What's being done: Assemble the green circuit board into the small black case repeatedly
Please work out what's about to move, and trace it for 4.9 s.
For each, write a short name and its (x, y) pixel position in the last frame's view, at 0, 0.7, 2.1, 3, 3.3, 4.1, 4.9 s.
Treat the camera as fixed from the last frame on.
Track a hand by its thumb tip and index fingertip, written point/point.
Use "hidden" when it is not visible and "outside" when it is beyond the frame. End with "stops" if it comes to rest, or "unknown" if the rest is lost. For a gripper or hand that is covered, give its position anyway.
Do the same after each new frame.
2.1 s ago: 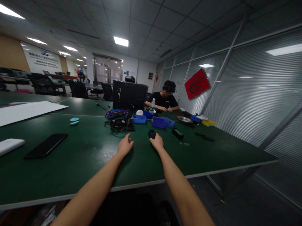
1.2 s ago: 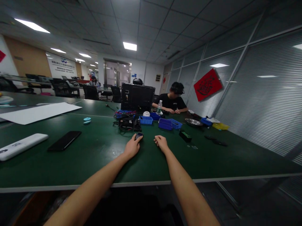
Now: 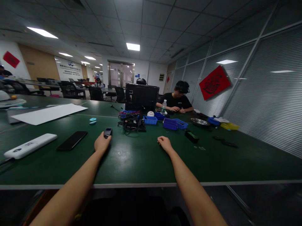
small black case: (108, 133) (154, 140) (159, 133) (152, 146) stops
left hand: (111, 135)/(105, 132) (149, 141)/(146, 135) (142, 139)/(141, 135) (143, 138)/(143, 135) (149, 143)/(148, 137) (151, 147)/(148, 138) (149, 149)/(146, 136)
right hand: (159, 139)/(157, 140) (155, 136)/(157, 133) (163, 132)/(161, 136) (157, 137)/(157, 143) (170, 136)/(172, 139) (164, 137)/(168, 136) (164, 139)/(168, 137)

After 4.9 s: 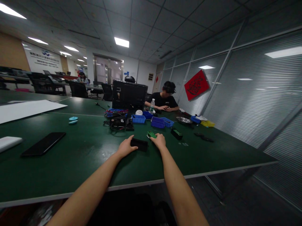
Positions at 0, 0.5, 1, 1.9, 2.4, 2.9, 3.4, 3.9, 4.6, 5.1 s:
small black case: (140, 144) (139, 144) (139, 144) (139, 143) (151, 135) (149, 135) (147, 135) (143, 135) (144, 136) (141, 139)
green circuit board: (151, 135) (139, 135) (138, 138) (140, 139) (153, 132) hidden hidden hidden hidden hidden
left hand: (137, 148)/(133, 135) (136, 147)/(131, 133) (136, 147)/(131, 133) (134, 146)/(131, 133) (134, 146)/(132, 135) (135, 146)/(133, 135) (134, 146)/(133, 135) (135, 145)/(133, 136) (134, 145)/(133, 135) (134, 139)/(131, 134)
right hand: (151, 137)/(156, 135) (145, 138)/(143, 133) (143, 140)/(142, 136) (143, 144)/(144, 139) (154, 135)/(156, 135) (149, 137)/(153, 132) (148, 138)/(151, 134) (145, 141)/(147, 134) (143, 139)/(149, 136) (145, 136)/(142, 135)

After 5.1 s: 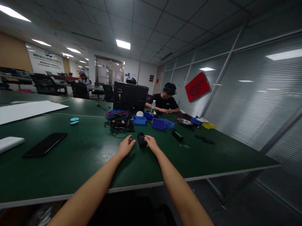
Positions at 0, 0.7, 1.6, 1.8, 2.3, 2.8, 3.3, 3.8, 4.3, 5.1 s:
small black case: (142, 140) (132, 138) (80, 134) (77, 133) (102, 135) (132, 138) (136, 138) (149, 134) (159, 134) (158, 135)
left hand: (134, 141)/(131, 135) (132, 144)/(127, 133) (84, 137)/(74, 135) (81, 136)/(68, 134) (104, 139)/(98, 135) (134, 144)/(130, 136) (129, 143)/(131, 136) (129, 143)/(131, 137) (129, 144)/(132, 139) (130, 144)/(133, 140)
right hand: (145, 137)/(143, 137) (144, 139)/(143, 139) (146, 139)/(145, 139) (146, 139)/(145, 139) (146, 139)/(144, 139) (146, 139)/(144, 140) (133, 144)/(136, 135) (148, 138)/(153, 135) (158, 137)/(164, 138) (157, 138)/(162, 138)

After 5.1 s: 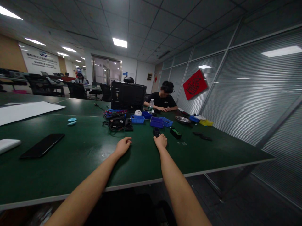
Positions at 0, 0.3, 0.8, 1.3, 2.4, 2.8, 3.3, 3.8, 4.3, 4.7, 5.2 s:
small black case: (157, 133) (156, 133) (156, 132) (153, 133) (131, 134) (138, 139) (134, 139) (101, 135) (74, 134) (100, 134) (136, 137)
left hand: (129, 143)/(131, 139) (129, 143)/(132, 139) (129, 143)/(132, 140) (130, 143)/(132, 140) (128, 139)/(127, 131) (139, 144)/(138, 135) (135, 143)/(133, 134) (102, 138)/(97, 132) (82, 135)/(66, 132) (103, 138)/(97, 134) (132, 141)/(134, 136)
right hand: (155, 137)/(161, 136) (153, 136)/(161, 135) (154, 135)/(160, 135) (151, 136)/(156, 135) (140, 135)/(140, 136) (145, 134)/(146, 132) (142, 135)/(141, 131) (143, 137)/(142, 135) (143, 137)/(142, 136) (142, 138)/(141, 136) (134, 139)/(138, 132)

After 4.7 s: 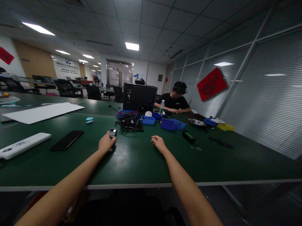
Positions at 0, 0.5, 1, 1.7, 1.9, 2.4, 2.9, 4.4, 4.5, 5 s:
small black case: (113, 134) (147, 138) (156, 135) (150, 141) stops
green circuit board: hidden hidden hidden (163, 134) (163, 134) (163, 135) (161, 136) (151, 135) stops
left hand: (116, 137)/(111, 133) (142, 142)/(144, 137) (143, 143)/(145, 139) (143, 143)/(145, 140) stops
right hand: (152, 139)/(151, 137) (144, 141)/(148, 134) (156, 140)/(159, 134) (156, 136)/(153, 139) (156, 135)/(155, 141) (164, 134)/(164, 134) (163, 137)/(164, 138) (151, 137)/(154, 136) stops

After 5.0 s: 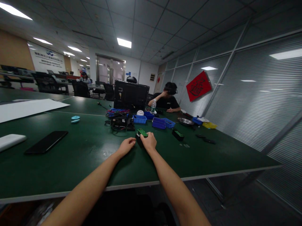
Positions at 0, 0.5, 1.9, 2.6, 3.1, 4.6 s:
small black case: (140, 139) (136, 142) (137, 144) (136, 144) (154, 136) (143, 135)
green circuit board: (142, 133) (135, 136) (136, 138) (135, 141) (156, 134) hidden
left hand: (135, 143)/(137, 140) (135, 145)/(130, 132) (135, 146)/(130, 132) (135, 146)/(130, 132) (133, 144)/(130, 133) (133, 144)/(131, 135)
right hand: (142, 135)/(146, 135) (140, 136)/(139, 135) (140, 140)/(139, 137) (140, 142)/(139, 137) (155, 135)/(159, 135) (144, 135)/(145, 133)

